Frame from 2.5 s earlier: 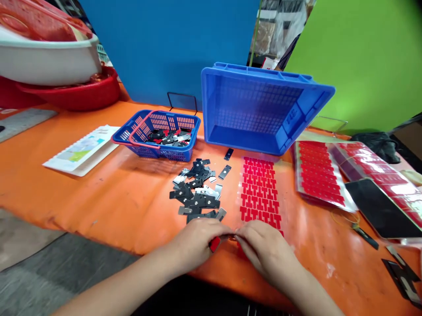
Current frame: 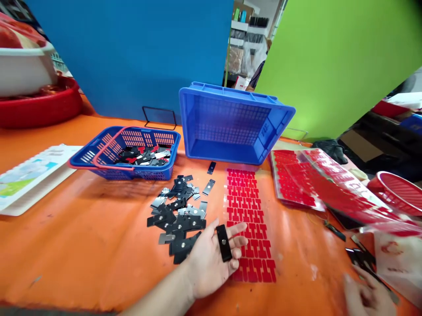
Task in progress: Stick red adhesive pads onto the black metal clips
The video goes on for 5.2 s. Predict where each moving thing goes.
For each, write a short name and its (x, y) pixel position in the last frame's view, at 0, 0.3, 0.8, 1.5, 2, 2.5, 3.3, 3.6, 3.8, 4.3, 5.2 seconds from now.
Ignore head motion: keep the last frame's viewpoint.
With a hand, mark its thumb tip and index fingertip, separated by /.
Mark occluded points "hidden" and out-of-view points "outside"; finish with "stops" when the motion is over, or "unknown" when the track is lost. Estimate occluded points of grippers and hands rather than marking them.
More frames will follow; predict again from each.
black metal clip with red pad: (224, 243) (221, 237) (211, 201) (208, 196) (200, 195) (208, 200) (220, 208) (213, 205) (219, 209) (229, 216) (230, 216)
black metal clip: hidden hidden (204, 240) (204, 240) (201, 246) (231, 196) (231, 216) (220, 203) (226, 208) (236, 217) (237, 218)
left hand: (220, 218)/(243, 226) (218, 212)/(240, 224) (199, 183)/(217, 188) (210, 188)/(215, 187) (205, 187)/(207, 179) (210, 188)/(221, 187) (234, 210)/(233, 217) (221, 196)/(224, 199) (229, 204)/(229, 207) (236, 211)/(240, 217) (239, 214)/(240, 215)
right hand: (346, 272)/(341, 265) (258, 234)/(251, 227) (239, 202)/(232, 201) (236, 208)/(231, 207) (211, 243)/(213, 239) (240, 202)/(240, 206) (242, 205)/(240, 211) (248, 212)/(243, 215) (247, 238)/(241, 239) (248, 248)/(244, 242) (253, 250)/(247, 246)

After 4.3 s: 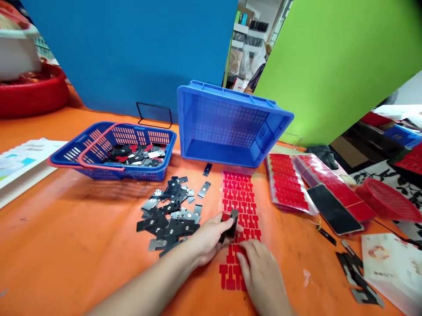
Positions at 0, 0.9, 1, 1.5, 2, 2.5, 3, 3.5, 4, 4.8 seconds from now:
red T-shaped adhesive pad: hidden (241, 252) (256, 249) (236, 214) stops
left hand: (233, 217)/(237, 223) (236, 220)/(236, 220) (236, 219)/(237, 221) (238, 226)/(237, 221) (238, 224)/(238, 222) (237, 224)/(237, 223) (238, 224)/(237, 221) (237, 226)/(235, 224) (238, 218)/(236, 220) (240, 220)/(237, 223)
right hand: (243, 255)/(239, 249) (248, 257)/(243, 254) (260, 254)/(257, 249) (240, 215)/(240, 211) (239, 215)/(239, 211) (239, 215)/(238, 212) (238, 215)/(237, 212) (237, 218)/(235, 213) (239, 218)/(235, 216) (239, 211)/(238, 213)

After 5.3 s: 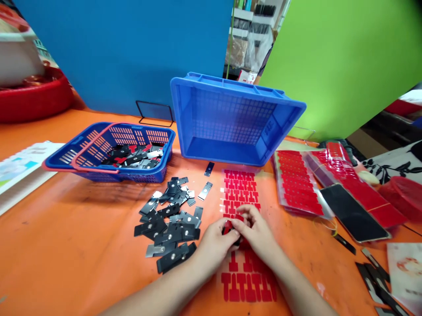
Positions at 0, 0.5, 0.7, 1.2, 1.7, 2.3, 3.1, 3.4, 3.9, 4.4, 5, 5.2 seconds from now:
black metal clip with red pad: (227, 228) (213, 235) (207, 233) (206, 223) (219, 221) (230, 229) (231, 230) (229, 228) stops
black metal clip: (237, 234) (222, 228) hidden hidden hidden hidden hidden hidden hidden hidden hidden hidden
black metal clip: (205, 190) (205, 190) (202, 193) (215, 192) (231, 218) (239, 230) (239, 228) stops
red T-shaped adhesive pad: (229, 217) (219, 214) hidden hidden hidden hidden hidden hidden hidden hidden hidden hidden
red T-shaped adhesive pad: hidden hidden hidden hidden hidden hidden (264, 276) (249, 223) (240, 223) stops
left hand: (242, 227)/(240, 229) (224, 224)/(226, 218) (218, 219)/(218, 212) (214, 211)/(221, 210) (237, 222)/(237, 220) (245, 228)/(248, 228) (245, 238)/(244, 227) (245, 235)/(244, 224) stops
right hand: (235, 219)/(238, 211) (240, 203)/(235, 201) (214, 196)/(203, 187) (222, 190)/(219, 194) (266, 239)/(259, 237) (257, 262)/(254, 258) (271, 276)/(267, 274) (255, 224)/(257, 218) (245, 223)/(244, 218) stops

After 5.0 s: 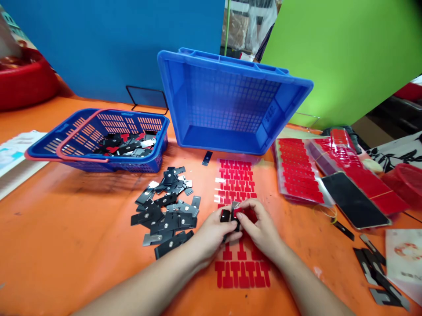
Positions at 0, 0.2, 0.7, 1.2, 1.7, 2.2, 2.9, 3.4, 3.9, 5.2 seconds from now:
black metal clip with red pad: (226, 216) (226, 216) (225, 216) (225, 216) (225, 216) (226, 218) (226, 217) (225, 218) (193, 213) (214, 207)
black metal clip: (207, 158) (207, 158) (207, 158) (207, 158) (207, 158) (207, 158) (207, 158) (207, 158) (205, 161) (230, 204)
left hand: (240, 222)/(241, 210) (240, 222)/(241, 210) (242, 222)/(241, 212) (242, 221)/(242, 212) (240, 215)/(240, 210) (244, 218)/(242, 212) (243, 218)/(242, 211) (240, 219)/(239, 213) (200, 191)/(207, 189) (230, 208)/(226, 211)
right hand: (242, 214)/(241, 209) (242, 214)/(241, 209) (242, 214)/(240, 209) (241, 217)/(239, 209) (243, 216)/(239, 210) (242, 206)/(241, 208) (241, 206)/(241, 204) (255, 195)/(245, 199) (211, 165)/(198, 159) (261, 241)/(255, 234)

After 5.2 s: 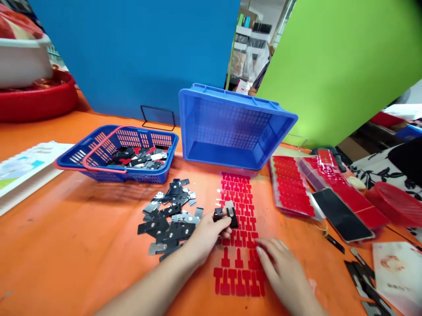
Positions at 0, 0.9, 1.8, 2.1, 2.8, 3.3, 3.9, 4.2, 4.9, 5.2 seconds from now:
black metal clip with red pad: (218, 216) (234, 231) (228, 224) (226, 222) (227, 222) (227, 222) (227, 222) (227, 222) (227, 224) (228, 225)
black metal clip: (231, 215) (245, 238) (239, 226) stops
red T-shaped adhesive pad: hidden (258, 250) (248, 219) (240, 219) stops
left hand: (233, 217)/(229, 221) (244, 228)/(248, 242) (243, 226)/(240, 227) (240, 231)/(232, 229) (241, 230)/(234, 230) (242, 229)/(233, 230) (242, 229)/(234, 230) (242, 229)/(234, 230) (242, 225)/(238, 229) (242, 226)/(238, 232)
right hand: (261, 251)/(255, 244) (263, 256)/(259, 246) (253, 221)/(255, 219) (244, 222)/(244, 217) (243, 221)/(243, 217) (243, 221)/(242, 217) (243, 222)/(242, 218) (242, 225)/(240, 218) (244, 220)/(243, 219) (243, 217)/(243, 217)

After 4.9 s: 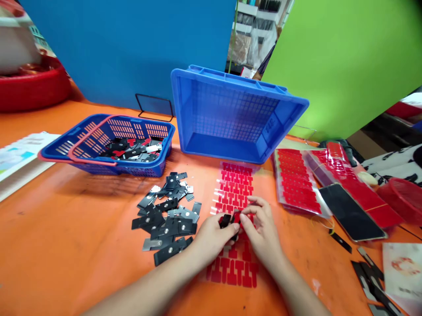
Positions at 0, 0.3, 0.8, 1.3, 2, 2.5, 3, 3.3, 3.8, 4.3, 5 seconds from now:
black metal clip with red pad: (225, 221) (226, 222) (226, 222) (228, 223) (115, 120) hidden hidden hidden hidden hidden hidden
black metal clip: (196, 211) (196, 211) (196, 211) (196, 211) (196, 211) (196, 211) (204, 192) (214, 199) (217, 203) (217, 204) (237, 214)
left hand: (241, 222)/(237, 226) (241, 224)/(236, 229) (241, 225)/(235, 230) (240, 228)/(240, 231) (132, 123)/(133, 126) (186, 239)/(189, 227) (206, 198)/(209, 191) (215, 192)/(224, 196) (211, 193)/(225, 193) (207, 192)/(222, 194) (232, 219)/(234, 215)
right hand: (243, 218)/(242, 216) (243, 214)/(242, 213) (242, 214)/(242, 215) (247, 206)/(241, 219) (242, 218)/(237, 215) (245, 217)/(241, 214) (234, 241)/(228, 230) (236, 245)/(226, 233) (226, 231)/(225, 224) (227, 235)/(223, 229) (243, 217)/(243, 223)

